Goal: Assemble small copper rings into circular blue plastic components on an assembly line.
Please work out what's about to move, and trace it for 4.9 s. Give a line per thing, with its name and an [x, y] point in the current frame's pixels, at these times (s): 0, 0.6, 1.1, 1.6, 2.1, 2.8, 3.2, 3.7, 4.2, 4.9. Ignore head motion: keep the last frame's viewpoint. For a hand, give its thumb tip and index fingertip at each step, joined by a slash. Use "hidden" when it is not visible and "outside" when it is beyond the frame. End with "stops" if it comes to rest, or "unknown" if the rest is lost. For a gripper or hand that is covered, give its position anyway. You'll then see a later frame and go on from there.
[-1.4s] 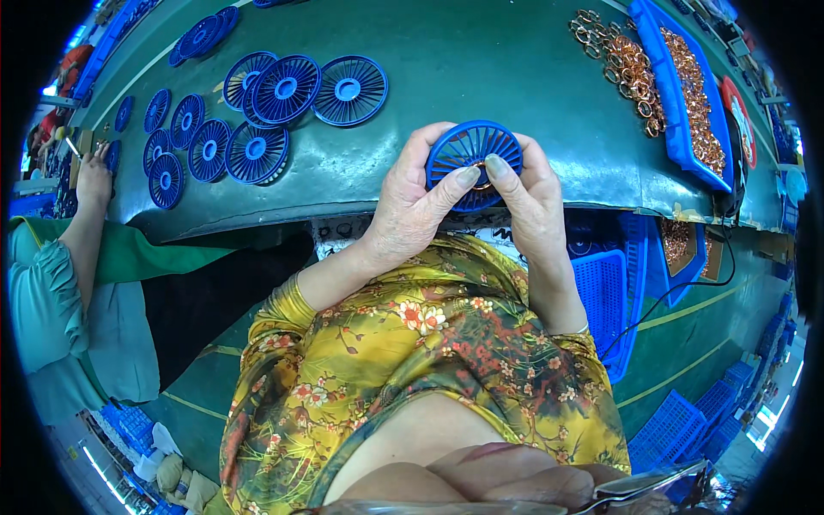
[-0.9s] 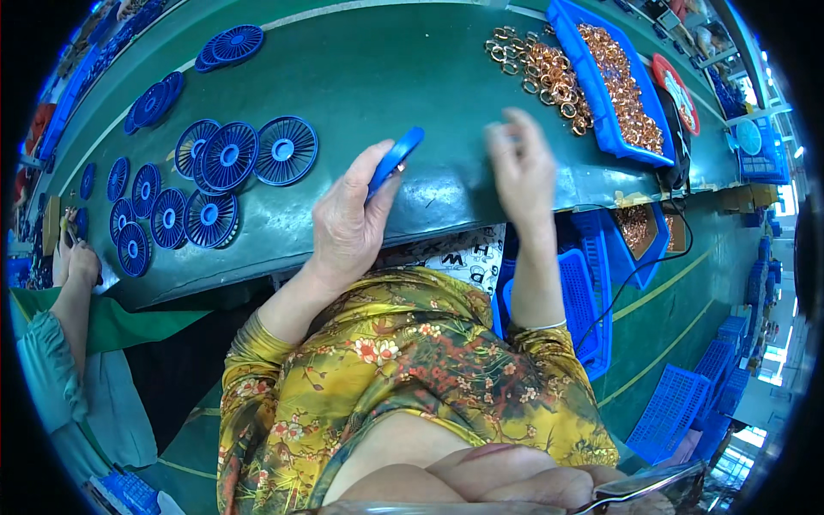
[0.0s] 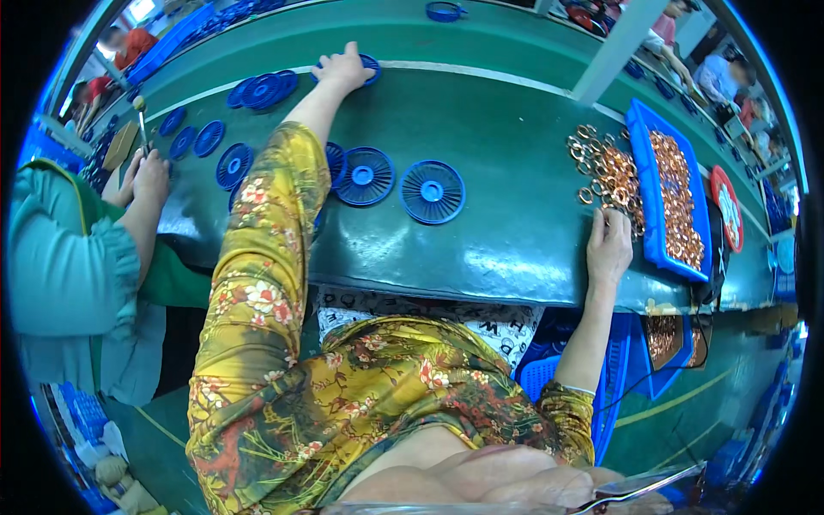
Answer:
blue spoked plastic disc: [355, 71] [486, 189] [479, 228] [471, 264] [459, 201] [376, 164] stops
blue spoked plastic disc: hidden [352, 76] [352, 76] [352, 76] [352, 76] [350, 68] [396, 69] [461, 225] [462, 228] [484, 252]
small copper ring: hidden [550, 236] [490, 229] [478, 218] [465, 208] hidden hidden hidden hidden hidden
small copper ring: hidden hidden hidden hidden hidden [561, 189] [550, 205] [477, 236] [471, 237] [486, 253]
left hand: [373, 70]/[351, 45] [475, 184]/[452, 174] [469, 233]/[467, 212] [481, 258]/[485, 227] [455, 215]/[456, 176] [354, 70]/[332, 42] [396, 74]/[384, 64] [436, 202]/[448, 201] [454, 242]/[450, 208] [460, 233]/[472, 218]
right hand: [598, 211]/[603, 214] [535, 247]/[551, 242] [485, 243]/[493, 241] [477, 271]/[483, 247] [550, 202]/[564, 182] [560, 197]/[563, 194] [539, 216]/[549, 211] [470, 252]/[477, 246] [465, 253]/[469, 228] [548, 223]/[498, 206]

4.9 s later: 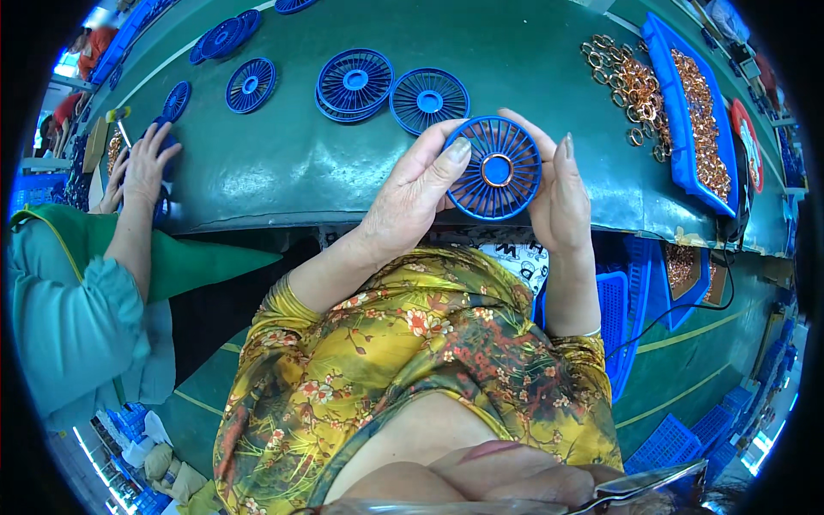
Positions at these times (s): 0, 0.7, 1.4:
blue spoked plastic disc: [494, 169] [483, 172] [273, 122]
left hand: [463, 147]/[476, 128] [481, 176]/[472, 131] [440, 129]/[433, 71]
right hand: [570, 132]/[506, 114] [495, 166]/[491, 139] [606, 125]/[619, 125]

